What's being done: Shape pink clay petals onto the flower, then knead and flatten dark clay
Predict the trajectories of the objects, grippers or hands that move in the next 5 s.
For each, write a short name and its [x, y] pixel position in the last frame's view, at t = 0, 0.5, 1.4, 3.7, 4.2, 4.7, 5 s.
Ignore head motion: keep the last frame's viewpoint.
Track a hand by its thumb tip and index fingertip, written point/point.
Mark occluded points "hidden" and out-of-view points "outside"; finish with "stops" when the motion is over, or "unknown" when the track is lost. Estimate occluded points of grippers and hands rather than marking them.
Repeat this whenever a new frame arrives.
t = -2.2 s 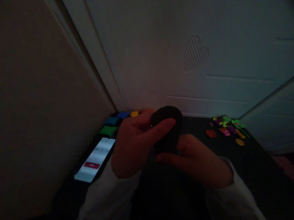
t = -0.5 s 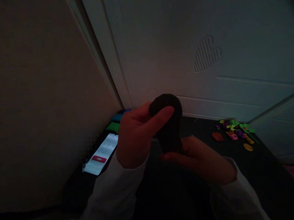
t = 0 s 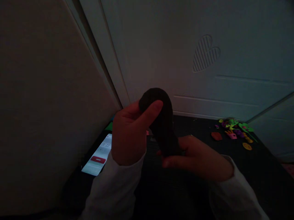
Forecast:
flattened piece of dark clay: [162, 123] [155, 111] [166, 101] [171, 175] stops
left hand: [161, 104]/[165, 107] [143, 94]/[148, 95] [172, 111]/[167, 99] unknown
right hand: [164, 164]/[161, 160] [170, 133]/[167, 135] [185, 118]/[179, 117] [176, 165]/[176, 165] [179, 158]/[179, 153] [182, 150]/[180, 144] [185, 147]/[183, 144]

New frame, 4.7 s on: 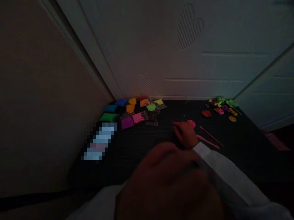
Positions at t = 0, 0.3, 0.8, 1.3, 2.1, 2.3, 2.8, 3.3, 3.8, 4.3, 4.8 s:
flattened piece of dark clay: [166, 136] [166, 136] [168, 134] [165, 138] [163, 137] [161, 136] [159, 135] [163, 138] [160, 135] [152, 135] [151, 138]
right hand: [175, 128]/[173, 124] [178, 126]/[176, 124] [174, 133]/[172, 133] [169, 132]/[170, 130] [165, 133]/[167, 134] [164, 137]/[167, 139] [165, 137]/[171, 140] [160, 162]/[169, 166] [157, 153]/[165, 157] [153, 144]/[159, 151] [153, 142]/[159, 148]

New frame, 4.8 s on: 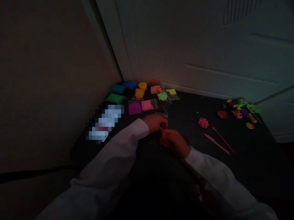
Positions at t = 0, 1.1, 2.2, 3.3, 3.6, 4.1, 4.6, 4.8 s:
flattened piece of dark clay: [172, 134] [174, 135] [168, 134] [171, 137] [172, 138] [173, 138] [183, 133] [186, 131]
left hand: [164, 131]/[166, 130] [159, 132]/[160, 131] [161, 134]/[160, 131] [163, 134]/[160, 131] [163, 134]/[160, 131] [163, 134]/[160, 131] [181, 140]/[179, 131] [182, 141]/[181, 135]
right hand: [162, 135]/[168, 142] [160, 138]/[166, 145] [168, 132]/[165, 135] [177, 133]/[183, 140] [200, 121]/[205, 129] [184, 125]/[189, 135] [193, 120]/[191, 125] [192, 119]/[189, 122]

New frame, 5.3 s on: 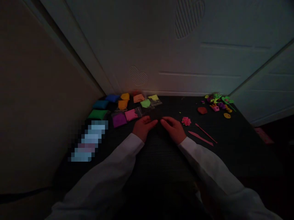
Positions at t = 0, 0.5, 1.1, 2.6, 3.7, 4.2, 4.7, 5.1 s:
left hand: [158, 120]/[157, 117] [158, 121]/[157, 126] [156, 121]/[156, 123] [160, 128]/[159, 128] [161, 130]/[160, 131] stops

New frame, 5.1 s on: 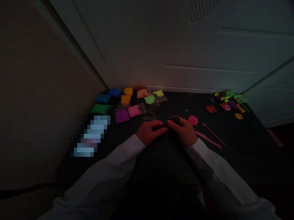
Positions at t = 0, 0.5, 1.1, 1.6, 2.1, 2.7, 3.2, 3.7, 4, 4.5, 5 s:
right hand: [168, 123]/[167, 122] [171, 121]/[169, 120] [173, 119]/[171, 118] [175, 118]/[172, 118] [174, 118]/[170, 117] [169, 122]/[166, 122] [171, 120]/[169, 123] [174, 119]/[171, 119] [170, 121]/[166, 121] [169, 122]/[166, 120] [168, 124]/[166, 121]

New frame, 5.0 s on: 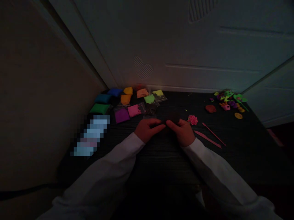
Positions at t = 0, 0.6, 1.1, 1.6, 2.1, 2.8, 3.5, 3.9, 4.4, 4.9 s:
flattened piece of dark clay: [169, 120] [169, 119] [170, 119] [171, 117] [171, 117] [173, 119] [174, 119] [174, 118] [171, 120] [169, 118]
left hand: [165, 127]/[165, 128] [165, 126]/[164, 126] [165, 126]/[165, 125] [165, 126]/[164, 127] [165, 125]/[165, 126] [166, 128]/[166, 127] [166, 129]/[166, 131] [167, 129]/[167, 131] [164, 125]/[165, 123] [163, 123]/[164, 121]
right hand: [168, 123]/[166, 121] [168, 123]/[166, 122] [167, 122]/[166, 123] [169, 121]/[167, 119] [171, 119]/[170, 118] [175, 116]/[173, 116] [178, 115]/[176, 115] [180, 114]/[177, 113] [173, 119]/[171, 117] [169, 121]/[168, 121]

